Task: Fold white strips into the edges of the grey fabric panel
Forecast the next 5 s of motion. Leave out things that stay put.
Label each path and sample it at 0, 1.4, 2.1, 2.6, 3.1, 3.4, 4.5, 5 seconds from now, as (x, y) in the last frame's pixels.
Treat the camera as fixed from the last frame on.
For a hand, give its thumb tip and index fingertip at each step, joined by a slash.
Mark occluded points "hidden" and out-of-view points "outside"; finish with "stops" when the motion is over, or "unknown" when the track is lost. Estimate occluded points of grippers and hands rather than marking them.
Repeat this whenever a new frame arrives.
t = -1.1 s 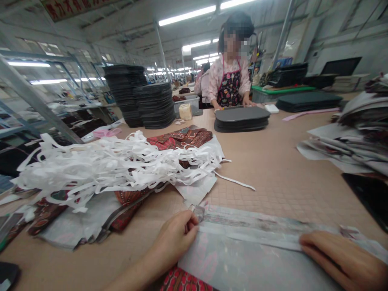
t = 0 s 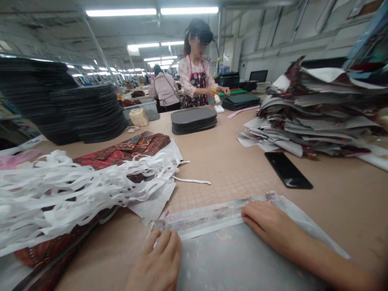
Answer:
grey fabric panel: (224, 259) (263, 250) (266, 250) (267, 249) (266, 246) (265, 246) (268, 251) (252, 249)
white fabric strip: (218, 224) (221, 219) (220, 216) (223, 211) (225, 211) (230, 209) hidden hidden
left hand: (169, 257)/(183, 239) (233, 229)/(242, 231) (228, 228)/(248, 218) (240, 221)/(252, 219) (244, 221)/(255, 217) (242, 218)/(251, 219) (255, 218)/(261, 217) (215, 227)/(230, 223)
right hand: (247, 215)/(247, 223) (280, 212)/(275, 206) (304, 205)/(290, 183) (281, 207)/(279, 207) (279, 213)/(271, 213) (289, 216)/(284, 217) (288, 214)/(276, 212) (276, 219)/(267, 216)

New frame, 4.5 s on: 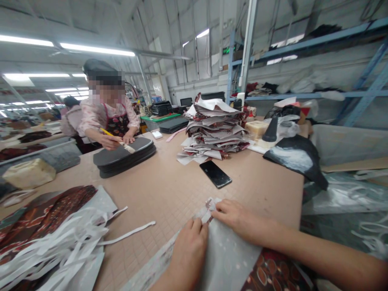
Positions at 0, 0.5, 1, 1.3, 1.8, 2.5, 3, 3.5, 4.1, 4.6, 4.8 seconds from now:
grey fabric panel: (218, 263) (207, 272) outside outside outside outside outside outside outside (200, 283) (213, 263)
left hand: (201, 236)/(208, 229) (168, 278)/(184, 258) unknown
right hand: (220, 215)/(214, 218) (215, 225)/(210, 226) (212, 229)/(206, 237) outside outside outside outside outside outside (214, 221)/(210, 228) (220, 206)/(216, 211)

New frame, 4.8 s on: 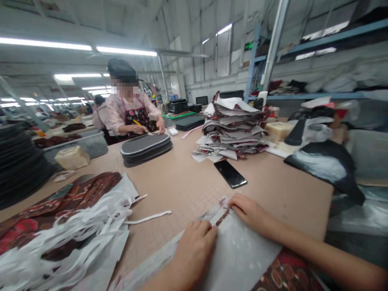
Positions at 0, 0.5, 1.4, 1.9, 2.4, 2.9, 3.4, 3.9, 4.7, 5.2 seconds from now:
grey fabric panel: (226, 259) (234, 256) (234, 255) (232, 255) (231, 264) hidden hidden hidden hidden hidden
white fabric strip: hidden hidden hidden hidden hidden (134, 229) (135, 179) (194, 167) (202, 174) (186, 171)
twisted white fabric strip: hidden hidden hidden hidden hidden hidden (115, 186) (162, 176) (197, 178) (197, 188)
left hand: (212, 239)/(217, 234) (225, 219)/(228, 212) (223, 218)/(229, 211) (220, 224)/(224, 219) unknown
right hand: (235, 206)/(230, 210) (236, 207)/(230, 209) (230, 202)/(231, 205) (227, 201)/(228, 202) (226, 201)/(222, 204) (158, 237)/(156, 240) (145, 174)/(143, 177) (201, 156)/(204, 158) (200, 154)/(202, 157) (198, 159)/(198, 162)

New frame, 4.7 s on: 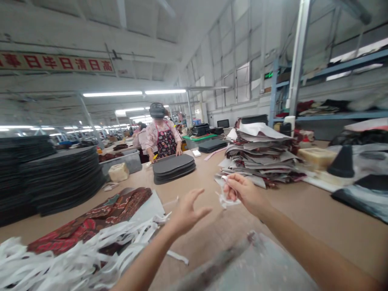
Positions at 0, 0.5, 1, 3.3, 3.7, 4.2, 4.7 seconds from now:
grey fabric panel: (242, 271) (242, 271) (242, 271) outside outside outside outside
white fabric strip: (227, 200) (212, 194) (227, 195) outside outside outside outside
twisted white fabric strip: (223, 203) (222, 213) (188, 211) (181, 208) stops
left hand: (202, 208)/(201, 189) (229, 217)/(229, 214) (193, 210)/(192, 201) outside outside outside outside
right hand: (226, 180)/(227, 182) (225, 184)/(224, 187) (231, 179)/(228, 173) (235, 282)/(234, 280) (236, 280)/(235, 280) (230, 278)/(234, 286) (231, 274)/(234, 283)

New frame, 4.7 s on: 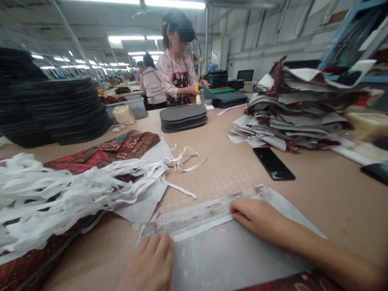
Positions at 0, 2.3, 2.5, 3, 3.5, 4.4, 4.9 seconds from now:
grey fabric panel: (221, 255) (252, 240) (255, 237) (256, 241) (246, 242) (226, 245) (214, 255)
white fabric strip: (209, 224) (232, 215) (240, 205) hidden hidden hidden hidden
left hand: (162, 257)/(180, 238) (209, 222)/(217, 220) (238, 208)/(243, 201) (250, 208)/(253, 210) (217, 221)/(229, 219) (183, 238)/(190, 234) (162, 259)/(175, 241)
right hand: (237, 212)/(238, 218) (274, 204)/(270, 195) (276, 201)/(264, 190) (276, 201)/(268, 204) (275, 212)/(259, 202) (256, 217)/(254, 221) (222, 233)/(219, 236)

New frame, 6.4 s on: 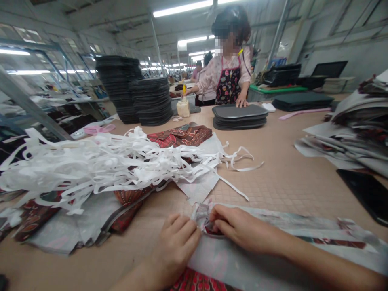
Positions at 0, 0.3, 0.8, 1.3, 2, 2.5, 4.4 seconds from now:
grey fabric panel: (258, 265) (264, 266) (257, 262) (252, 261) (253, 263) (254, 263) (303, 275)
left hand: (198, 238)/(203, 234) (196, 278)/(210, 267) (197, 228)/(201, 228) (200, 230)/(203, 225) (200, 230)/(203, 225) (201, 236)/(204, 233) unknown
right hand: (217, 222)/(214, 226) (222, 220)/(214, 225) (209, 221)/(203, 223) (207, 222)/(208, 225) (217, 230)/(216, 227) (215, 222)/(207, 220) (378, 261)/(350, 255)

